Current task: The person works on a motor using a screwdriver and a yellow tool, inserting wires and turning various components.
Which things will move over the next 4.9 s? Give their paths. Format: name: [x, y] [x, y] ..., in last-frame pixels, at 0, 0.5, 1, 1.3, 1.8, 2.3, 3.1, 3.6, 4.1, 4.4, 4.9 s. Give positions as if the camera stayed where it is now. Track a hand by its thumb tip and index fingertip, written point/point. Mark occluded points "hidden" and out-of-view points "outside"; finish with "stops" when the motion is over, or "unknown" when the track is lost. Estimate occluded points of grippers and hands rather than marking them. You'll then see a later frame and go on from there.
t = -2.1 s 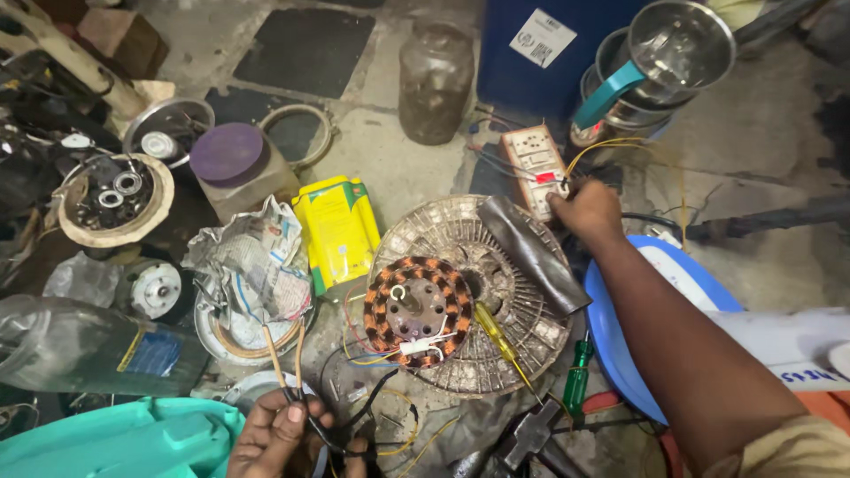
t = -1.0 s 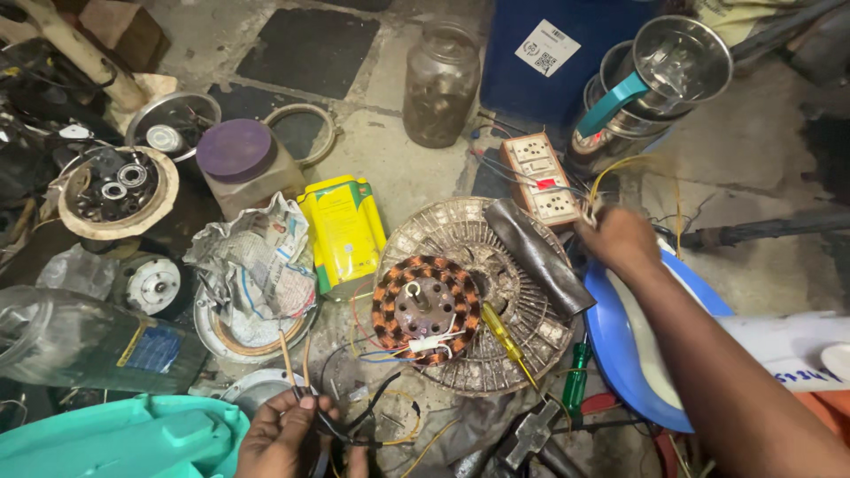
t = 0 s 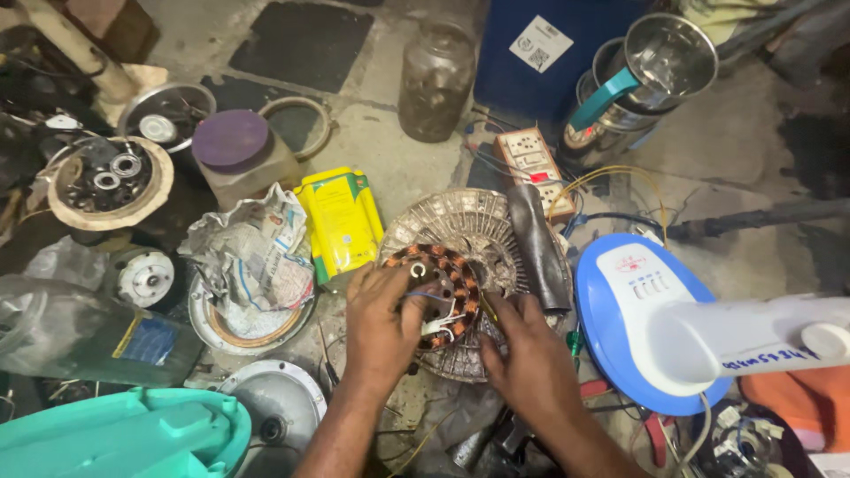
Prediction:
copper-wound motor stator: [430, 295] [396, 281] [359, 272] [368, 278] [379, 282] [378, 282] [380, 284] [388, 282] [413, 288] [405, 280] [411, 285]
yellow screwdriver: [489, 308] [491, 318] [483, 319] [487, 318] [496, 323] [599, 359] [499, 364] [535, 341] [627, 350] stops
left hand: [422, 294]/[419, 271] [377, 315]/[384, 286] [322, 310]/[304, 290] [324, 320]/[307, 298] [336, 333]/[317, 305] [331, 331]/[318, 303] [340, 333]/[320, 304] [343, 322]/[327, 296] [294, 274]/[318, 259] [287, 268]/[328, 252] [323, 261]/[367, 240]
right hand: [484, 337]/[490, 293] [491, 348]/[497, 313] [433, 351]/[432, 317] [427, 347]/[426, 338] [438, 353]/[437, 345] [581, 396]/[558, 355] [414, 393]/[428, 363] [455, 379]/[465, 345] [569, 389]/[569, 345] stops

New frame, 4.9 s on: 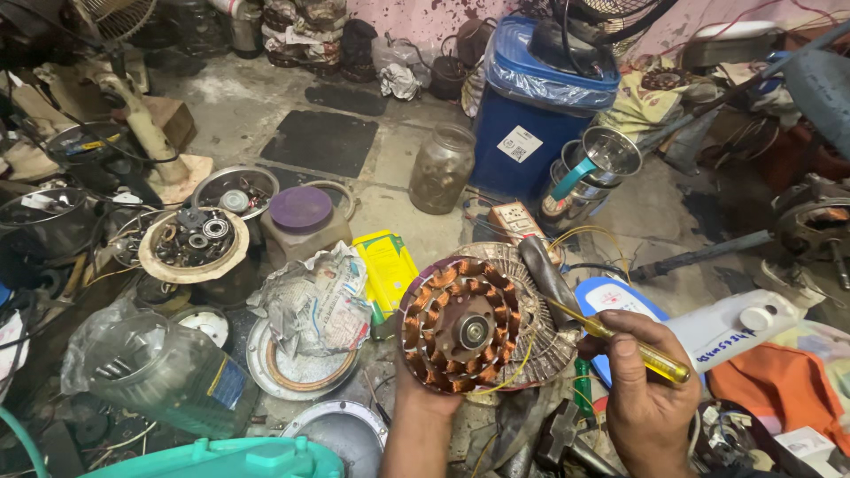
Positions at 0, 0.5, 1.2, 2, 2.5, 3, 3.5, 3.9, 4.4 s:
copper-wound motor stator: [460, 324] [450, 322] [437, 316] [437, 314] [438, 315] [439, 317] [444, 325] [431, 323] [433, 335]
yellow screwdriver: [635, 348] [624, 346] [589, 343] [593, 341] [589, 344] [596, 345] [599, 354] [523, 395] [491, 423]
left hand: [416, 296]/[449, 277] [411, 296]/[446, 272] [393, 296]/[427, 274] [390, 297]/[424, 274] [397, 301]/[432, 276] [401, 298]/[436, 272] [403, 304]/[438, 277] stops
right hand: [620, 341]/[610, 322] [614, 345]/[603, 326] [596, 338]/[573, 325] [604, 333]/[577, 325] [599, 338]/[573, 331] [610, 337]/[576, 331] [636, 341]/[589, 342] [500, 403]/[498, 374] [466, 422]/[473, 387]

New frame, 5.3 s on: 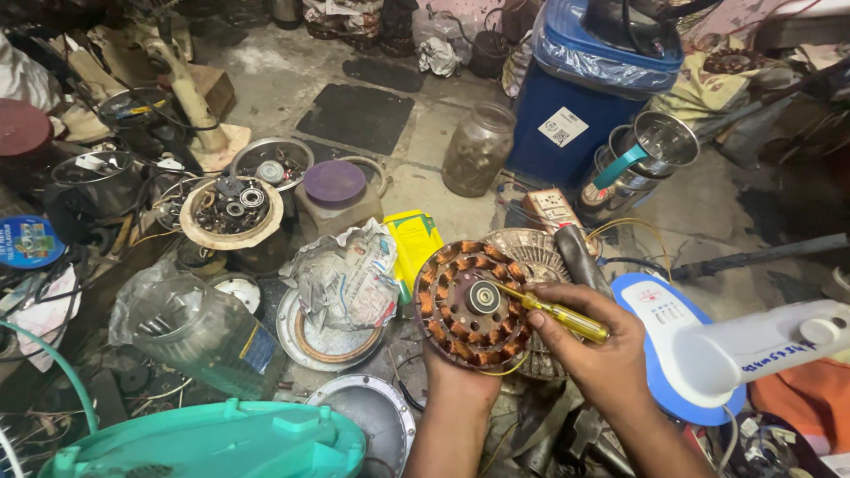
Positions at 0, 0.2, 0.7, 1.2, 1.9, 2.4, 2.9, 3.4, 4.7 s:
copper-wound motor stator: [474, 303] [484, 307] [486, 308] [484, 307] [493, 316] [488, 310] [485, 310] [485, 311] [490, 318]
yellow screwdriver: [555, 312] [559, 307] [563, 277] [641, 272] [553, 371] [545, 379] [529, 383] [517, 371] [580, 348]
left hand: [436, 285]/[471, 259] [440, 282]/[482, 259] [457, 282]/[489, 265] [445, 281]/[481, 259] [457, 282]/[497, 265] [444, 295]/[475, 282] [441, 294]/[474, 284] [444, 298]/[475, 282] [435, 288]/[468, 279]
right hand: [537, 321]/[541, 295] [541, 317]/[539, 292] [537, 290]/[533, 267] [622, 268]/[614, 263] [545, 366]/[524, 339] [514, 371]/[508, 335] [503, 360]/[502, 340] [491, 362]/[491, 342] [537, 346]/[541, 352]

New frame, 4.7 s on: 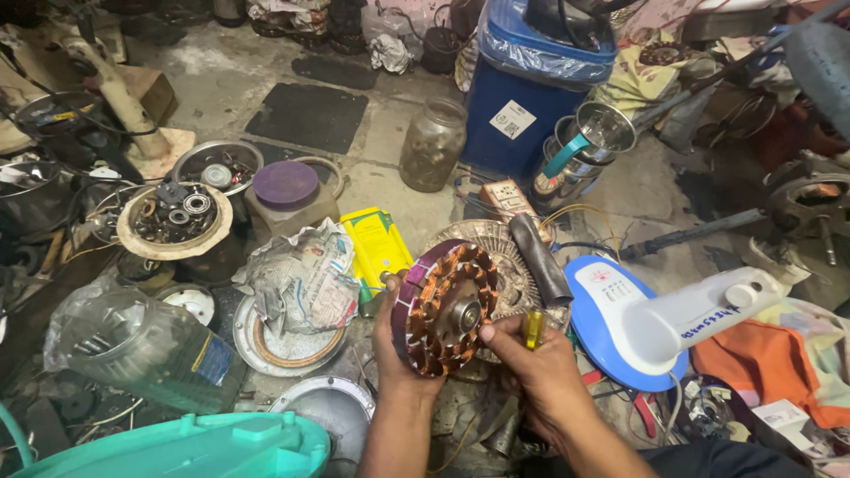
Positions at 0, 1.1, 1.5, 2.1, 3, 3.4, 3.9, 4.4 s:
copper-wound motor stator: [445, 308] [446, 307] [447, 307] [442, 303] [445, 301] [444, 305] [463, 279] [476, 282]
yellow screwdriver: [531, 331] [531, 259] [530, 296] [534, 376] [585, 340] [517, 375] [537, 296] [553, 296]
left hand: [390, 283]/[423, 271] [403, 278]/[447, 255] [397, 283]/[436, 267] [391, 283]/[419, 275] [391, 283]/[413, 277] [404, 293]/[431, 277] [418, 290]/[431, 287] [431, 292]/[432, 294]
right hand: [491, 332]/[495, 338] [500, 294]/[509, 270] [494, 321]/[509, 310] [497, 369]/[502, 355] [535, 335]/[534, 325] [492, 361]/[483, 334] [502, 303]/[503, 301] [515, 298]/[512, 302]

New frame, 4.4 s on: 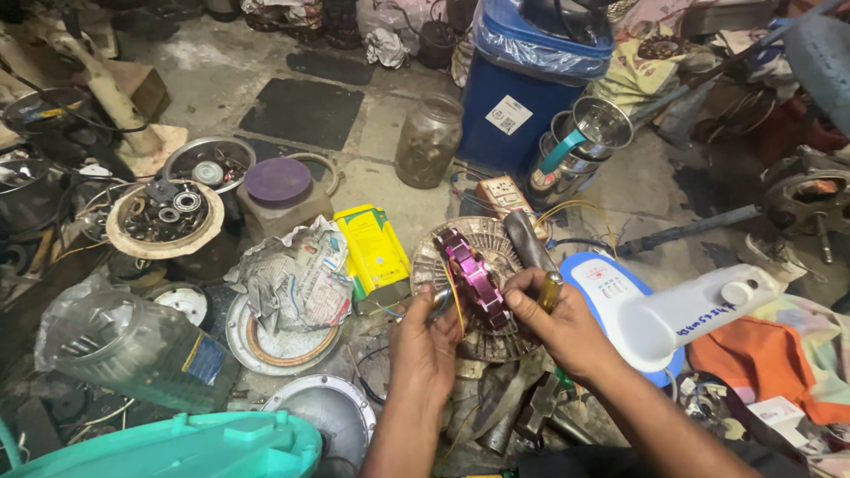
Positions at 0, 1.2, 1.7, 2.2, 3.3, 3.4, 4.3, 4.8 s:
copper-wound motor stator: [471, 280] [470, 280] [506, 286] [488, 306] [488, 316] [484, 316] [482, 310] [479, 303]
yellow screwdriver: [549, 293] [527, 284] [599, 267] [568, 276] [588, 302] [591, 301] [577, 324] [569, 315]
left hand: [426, 289]/[428, 292] [446, 285]/[435, 299] [422, 272]/[431, 259] [419, 275]/[444, 264] [413, 286]/[441, 256] [408, 284]/[438, 256] [405, 284]/[429, 253] [431, 288]/[467, 287]
right hand: [510, 296]/[507, 300] [495, 290]/[510, 267] [562, 264]/[543, 262] [548, 278]/[539, 289] [565, 297]/[535, 287] [567, 294]/[534, 288] [550, 320]/[536, 327] [520, 321]/[517, 302]

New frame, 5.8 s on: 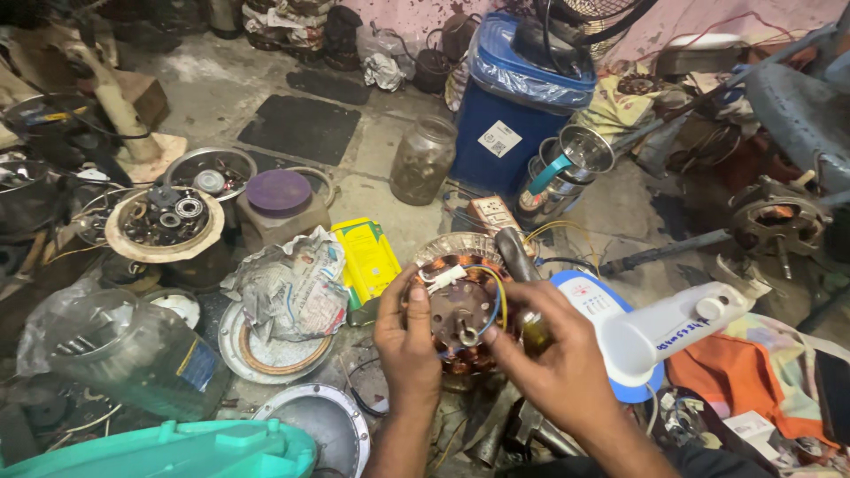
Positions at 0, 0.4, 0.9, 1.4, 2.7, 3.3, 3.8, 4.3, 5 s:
yellow screwdriver: [534, 332] [497, 423] [563, 338] [549, 315] [648, 393] [533, 288] [550, 288] [654, 301] [564, 379]
left hand: [413, 290]/[415, 270] [406, 291]/[433, 285] [407, 294]/[418, 272] [427, 299]/[424, 272] [379, 289]/[403, 271] [429, 299]/[430, 278] [471, 321]/[444, 280] [399, 293]/[432, 284] [380, 298]/[410, 275]
right hand: [490, 335]/[495, 292] [490, 401]/[476, 339] [542, 318]/[542, 297] [508, 322]/[514, 306] [565, 366]/[532, 350] [502, 310]/[476, 280] [501, 308]/[502, 295] [625, 279]/[593, 276] [537, 364]/[549, 342]

